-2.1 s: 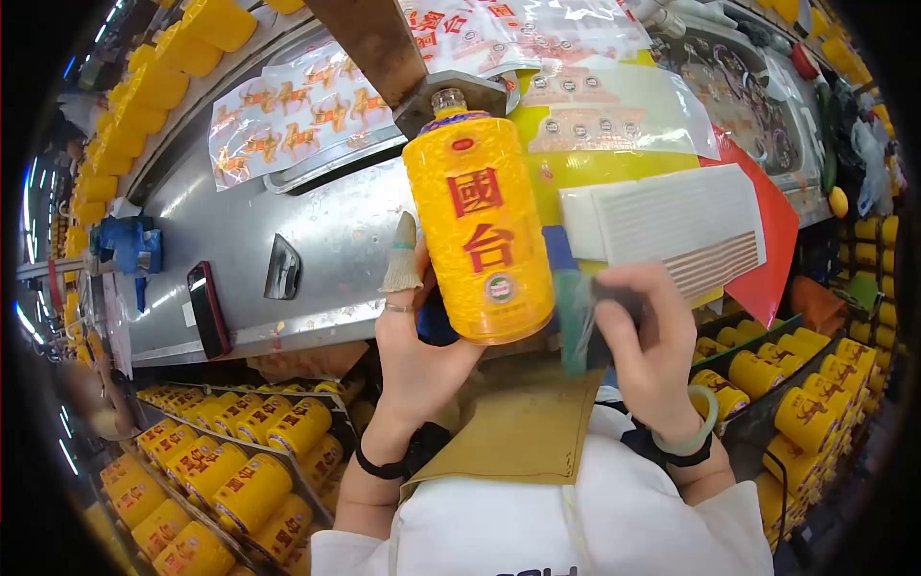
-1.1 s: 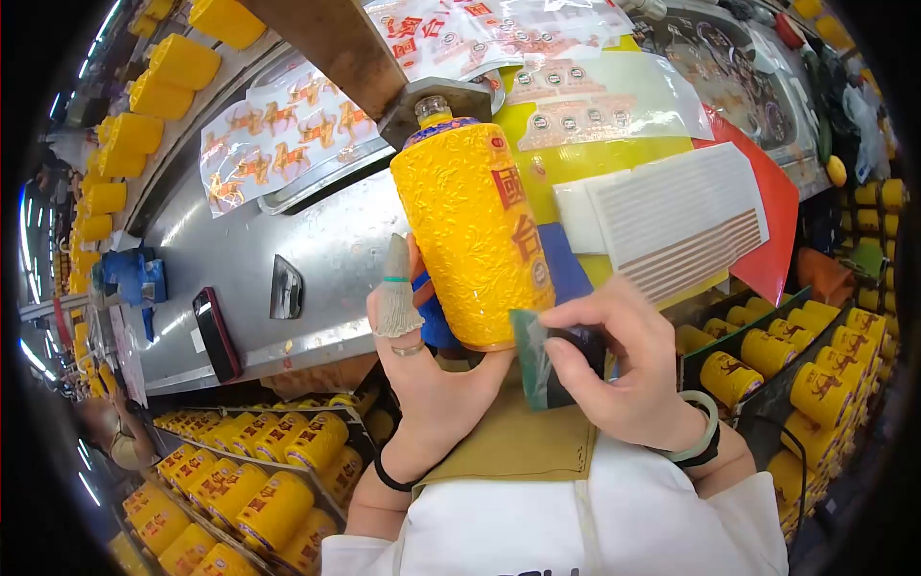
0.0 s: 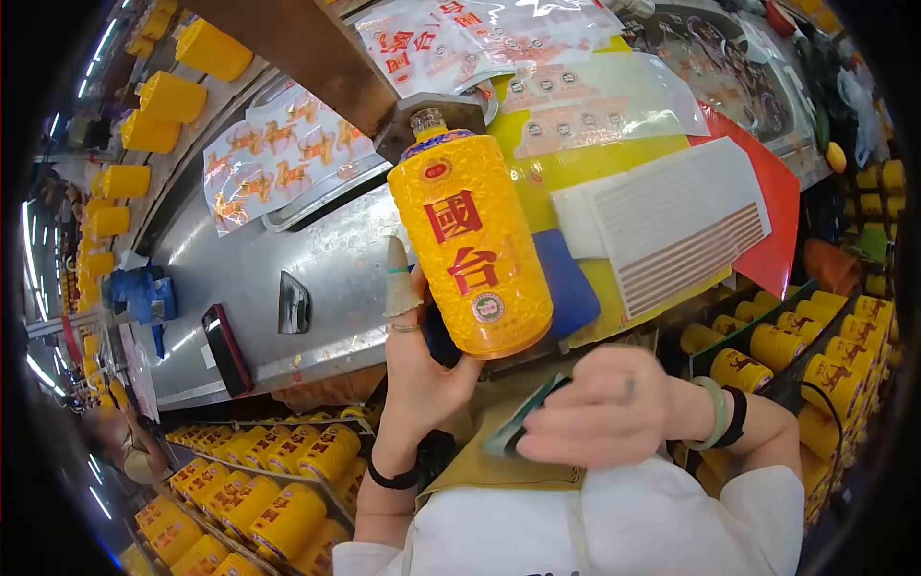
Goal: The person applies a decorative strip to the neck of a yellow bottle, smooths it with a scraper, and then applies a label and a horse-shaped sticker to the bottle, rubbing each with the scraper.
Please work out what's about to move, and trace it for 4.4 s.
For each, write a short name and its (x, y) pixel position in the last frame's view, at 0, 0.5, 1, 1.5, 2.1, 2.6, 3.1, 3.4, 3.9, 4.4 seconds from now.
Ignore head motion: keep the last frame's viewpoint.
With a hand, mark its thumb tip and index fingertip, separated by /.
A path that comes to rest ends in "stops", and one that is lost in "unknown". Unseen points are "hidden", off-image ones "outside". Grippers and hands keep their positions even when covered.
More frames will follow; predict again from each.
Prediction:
green and black scraper: (521, 420) (597, 309) (579, 347) (586, 304) (527, 237) (448, 158) (512, 417) (516, 426) (582, 320) (563, 298)
left hand: (497, 336)/(439, 256) (512, 344)/(512, 331) (494, 336)/(404, 274) (498, 341)/(408, 287) (478, 346)/(401, 279) (479, 343)/(398, 278) (487, 338)/(394, 270) (482, 338)/(397, 275) (503, 342)/(459, 308) (484, 343)/(440, 315)
right hand: (553, 427)/(534, 435) (608, 300)/(616, 260) (581, 336)/(588, 309) (594, 295)/(591, 269) (489, 169)/(448, 143) (501, 175)/(471, 152) (533, 442)/(512, 450) (543, 441)/(530, 439) (593, 298)/(596, 260) (560, 309)/(552, 276)

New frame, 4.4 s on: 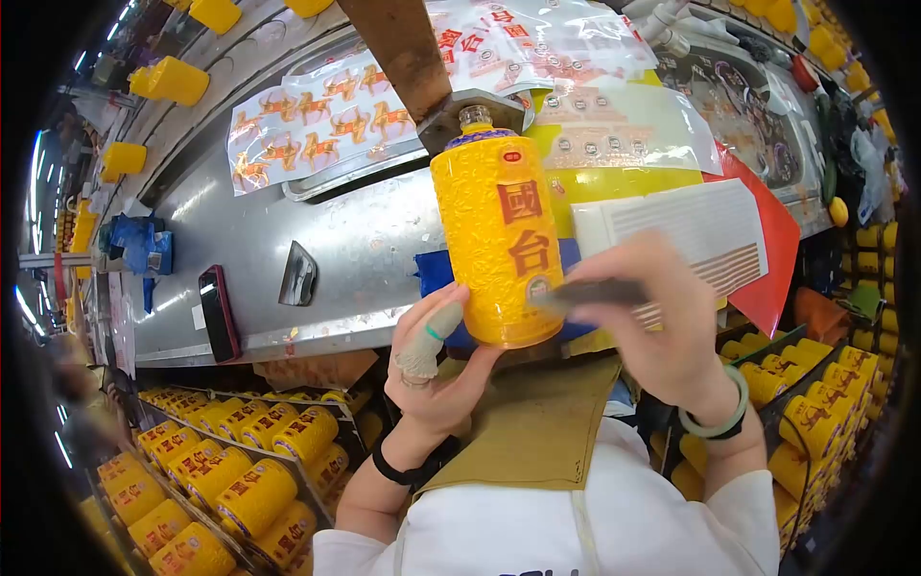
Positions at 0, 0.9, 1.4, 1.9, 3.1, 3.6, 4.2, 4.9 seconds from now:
green and black scraper: (587, 294) (629, 275) (643, 257) (504, 367) (598, 67) (654, 223) (616, 269) (635, 266)
left hand: (496, 335)/(462, 300) (506, 330)/(507, 321) (541, 327)/(487, 284) (513, 326)/(422, 254) (521, 347)/(527, 312) (469, 328)/(409, 219) (391, 193)/(373, 128) (369, 175)/(374, 155)
right hand: (581, 305)/(582, 271) (615, 285)/(637, 260) (634, 264)/(662, 237) (520, 386)/(497, 381) (596, 89)/(601, 45) (615, 222)/(620, 169) (589, 247)/(575, 237) (605, 247)/(595, 231)

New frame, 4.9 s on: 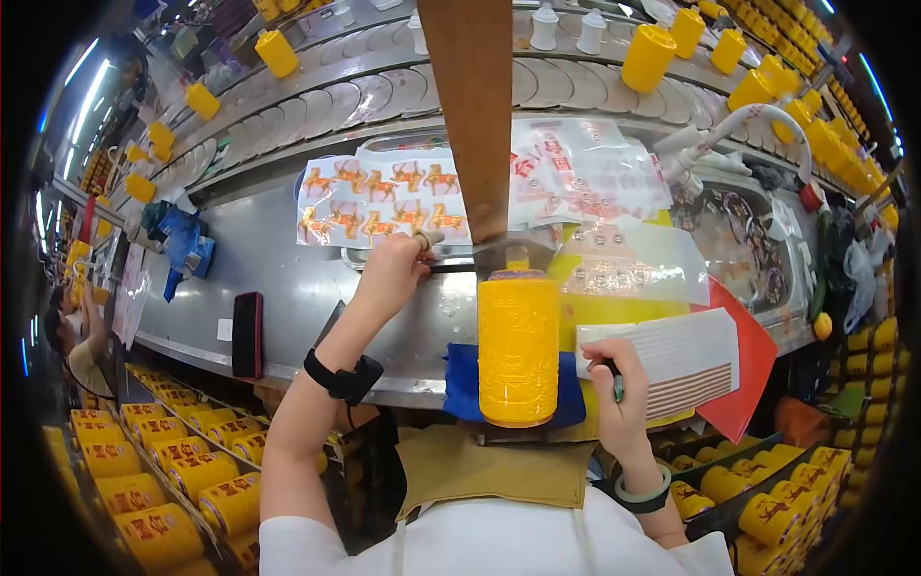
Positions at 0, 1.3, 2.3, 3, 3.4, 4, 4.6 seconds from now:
green and black scraper: (613, 380) (703, 260) (562, 426) (601, 341) (583, 332) stops
horse-shaped sticker: (448, 220) (448, 220) (449, 233) (511, 326) (518, 330) (525, 339) (523, 341)
left hand: (422, 266)/(430, 251) (433, 277)/(406, 209) (435, 264)/(447, 254) (525, 393)/(537, 359) (503, 334)/(494, 292) (500, 346)/(486, 292) (495, 341)/(483, 289)
right hand: (594, 364)/(589, 351) (703, 254)/(704, 242) (526, 438)/(531, 365) (562, 340)/(569, 286) (539, 331)/(555, 279) stops

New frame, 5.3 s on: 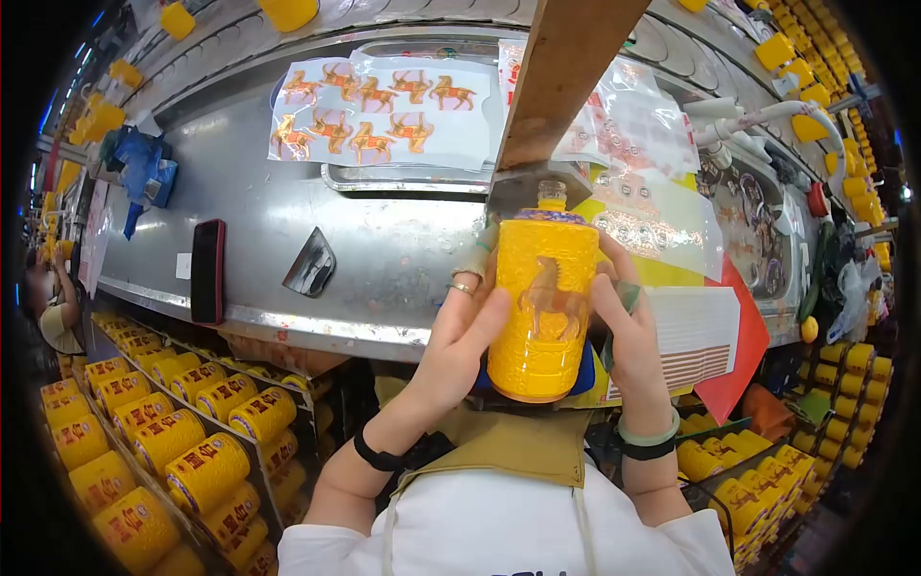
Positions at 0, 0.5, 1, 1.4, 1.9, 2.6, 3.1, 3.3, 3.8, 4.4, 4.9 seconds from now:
left hand: (503, 294)/(501, 244) (543, 327)/(508, 234) (523, 299)/(497, 230) (525, 293)/(500, 226) (521, 291)/(497, 224) (532, 295)/(506, 228) (534, 295)/(509, 229) (536, 296)/(512, 231) (546, 305)/(508, 226) (532, 294)/(508, 229) (528, 291)/(503, 224)
right hand: (589, 276)/(590, 232) (571, 294)/(590, 233) (587, 285)/(589, 235) (570, 296)/(588, 234) (580, 291)/(592, 234) (589, 278)/(589, 235) (563, 293)/(588, 230) (565, 296)/(590, 235) (563, 299)/(589, 232) (571, 292)/(588, 233) (595, 278)/(594, 234)

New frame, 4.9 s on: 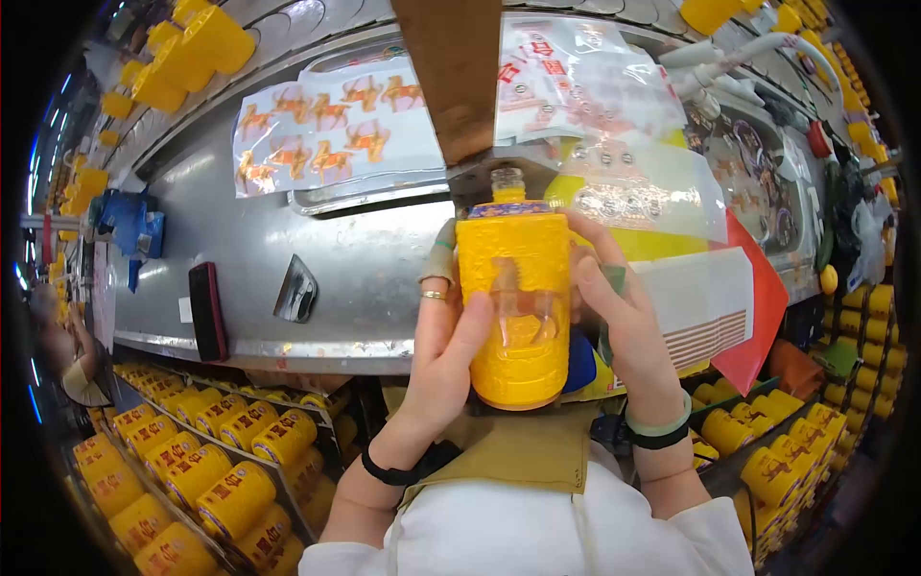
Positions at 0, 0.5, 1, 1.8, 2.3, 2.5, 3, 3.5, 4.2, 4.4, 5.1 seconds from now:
green and black scraper: (610, 281) (601, 287) (602, 288) (601, 286) (604, 287) (604, 288) (515, 270) (612, 284) (516, 374) (563, 221) (536, 331)
left hand: (490, 296)/(460, 225) (485, 292)/(459, 223) (489, 295)/(456, 224) (474, 291)/(456, 226) (502, 306)/(454, 223) (503, 306)/(456, 224) (520, 321)/(468, 230) (552, 383)/(502, 282) (541, 390)/(464, 274) (536, 383)/(460, 277) (523, 394)/(461, 276)
right hand: (567, 269)/(567, 217) (542, 290)/(557, 218) (542, 290)/(560, 218) (539, 294)/(561, 217) (539, 292)/(561, 215) (547, 290)/(565, 214) (536, 270)/(509, 239) (618, 264)/(617, 241) (538, 411)/(505, 392) (566, 255)/(563, 227) (541, 391)/(528, 395)

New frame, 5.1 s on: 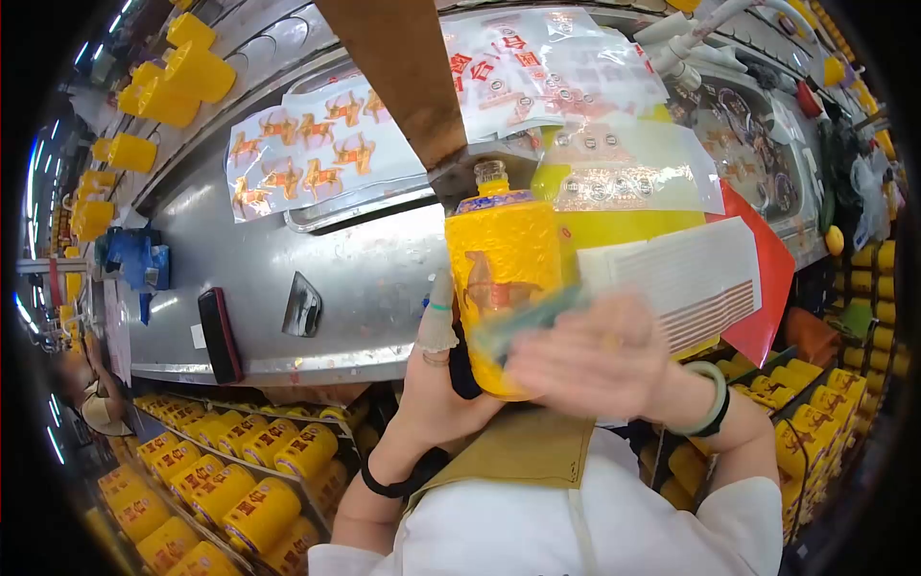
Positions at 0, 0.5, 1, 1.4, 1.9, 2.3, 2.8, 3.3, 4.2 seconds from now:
green and black scraper: (527, 321) (614, 293) (599, 248) (485, 328) (517, 279) (536, 310) (691, 241) (662, 279) (584, 368)
horse-shaped sticker: (498, 289) (498, 293) (503, 290) (515, 277) (509, 287) (497, 289) (506, 290) (504, 289) (513, 280)
left hand: (526, 386)/(451, 274) (538, 360)/(540, 293) (528, 364)/(461, 288) (518, 375)/(455, 295) (512, 371)/(452, 288) (517, 365)/(471, 277) (503, 374)/(466, 296) (506, 372)/(468, 305) (514, 359)/(456, 278)
right hand: (539, 380)/(523, 385) (626, 277)/(634, 242) (603, 247)/(601, 208) (521, 346)/(496, 313) (573, 294)/(553, 286) (561, 357)/(537, 366) (661, 235)/(660, 186) (705, 144)/(700, 132) (548, 359)/(542, 347)

